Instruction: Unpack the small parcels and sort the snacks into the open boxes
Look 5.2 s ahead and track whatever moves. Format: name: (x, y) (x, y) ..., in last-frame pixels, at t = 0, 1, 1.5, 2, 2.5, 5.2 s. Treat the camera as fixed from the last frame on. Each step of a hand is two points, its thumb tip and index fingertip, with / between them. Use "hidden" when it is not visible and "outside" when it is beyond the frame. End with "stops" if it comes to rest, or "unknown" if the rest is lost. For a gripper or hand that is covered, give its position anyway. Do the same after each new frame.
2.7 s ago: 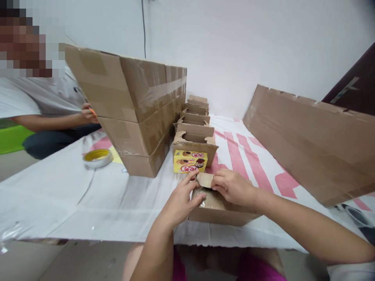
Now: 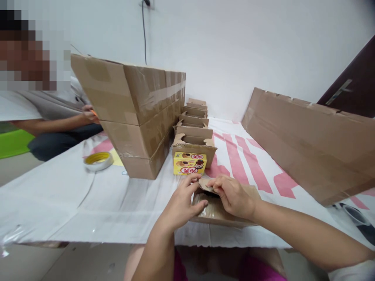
small brown cardboard parcel: (221, 204) (226, 195) (227, 195) (225, 194) (225, 194) (228, 194)
left hand: (205, 200)/(205, 192) (205, 188)/(204, 187) (206, 187)/(205, 189) (207, 189)/(205, 188) (207, 187)/(206, 187) (212, 192)/(207, 192)
right hand: (218, 189)/(214, 193) (279, 258)/(273, 262) unknown

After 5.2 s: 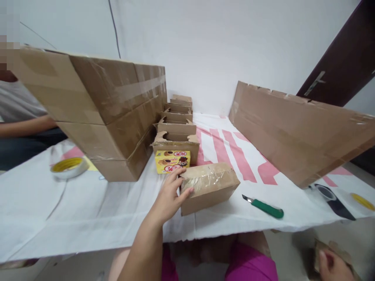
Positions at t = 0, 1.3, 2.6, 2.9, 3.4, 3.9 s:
green utility knife: (265, 207) (231, 174) (226, 175) (225, 175) (253, 179) hidden
left hand: (191, 188)/(187, 188) (194, 195)/(196, 180) (192, 192)/(194, 177) stops

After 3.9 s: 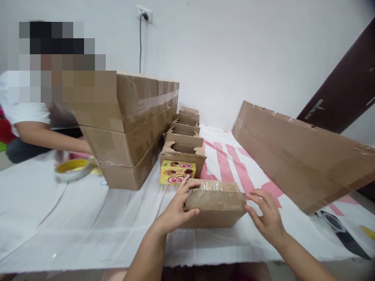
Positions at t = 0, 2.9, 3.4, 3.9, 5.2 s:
small brown cardboard parcel: (214, 204) (216, 207) (213, 206) (215, 204) (177, 188)
red snack bag: hidden (218, 205) (218, 205) (216, 205) (235, 195)
left hand: (201, 211)/(203, 189) (199, 217)/(203, 202) (200, 216)/(204, 205) (201, 219)/(194, 181) (148, 198)/(145, 172)

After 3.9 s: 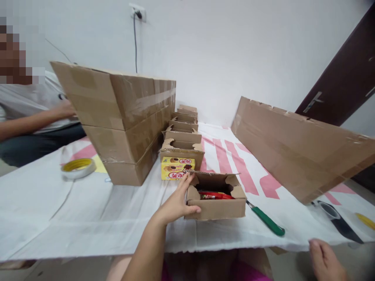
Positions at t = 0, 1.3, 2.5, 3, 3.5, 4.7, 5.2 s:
small brown cardboard parcel: (215, 197) (177, 182) (170, 182) stops
red snack bag: (214, 196) (232, 186) (243, 164) (241, 213) (167, 212) (169, 204) (176, 189)
left hand: (200, 208)/(193, 174) (150, 191)/(146, 166) (233, 174)/(228, 158) (221, 221)/(226, 200) (151, 224)/(149, 209) (160, 212)/(153, 198) (169, 197)/(161, 183)
right hand: (310, 240)/(307, 243) (251, 190)/(247, 187) (255, 171)/(252, 167) (254, 219)/(248, 212) (225, 222)/(223, 223) (223, 232)/(219, 233) (228, 229)/(225, 233)

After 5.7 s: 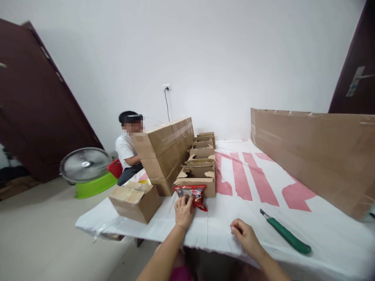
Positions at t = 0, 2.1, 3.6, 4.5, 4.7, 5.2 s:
green utility knife: (286, 233) (286, 233) (255, 188) (289, 204) (286, 209) (280, 211)
taped cardboard parcel with printed top: (135, 201) (120, 215) (239, 221) stops
left hand: (189, 204)/(192, 197) (107, 214)/(109, 210) (207, 227)/(211, 216) stops
right hand: (232, 227)/(232, 232) (231, 232)/(228, 235) (265, 192)/(258, 185) (296, 203)/(295, 202) (295, 213)/(293, 211) (262, 200)/(260, 197)

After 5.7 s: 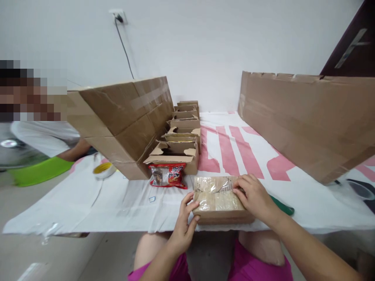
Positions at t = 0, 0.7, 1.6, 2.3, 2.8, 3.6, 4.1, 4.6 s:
left hand: (194, 215)/(198, 204) (195, 215)/(198, 204) (195, 216)/(198, 205) (195, 216)/(198, 205) (194, 216)/(198, 204) (197, 217)/(193, 198) (196, 224)/(196, 207) (185, 235)/(186, 215)
right hand: (235, 187)/(233, 188) (236, 190)/(227, 189) (239, 196)/(234, 197) (242, 197)/(238, 202) (247, 191)/(244, 193) (269, 263)/(268, 258) (270, 235)/(273, 217) (249, 224)/(254, 211)

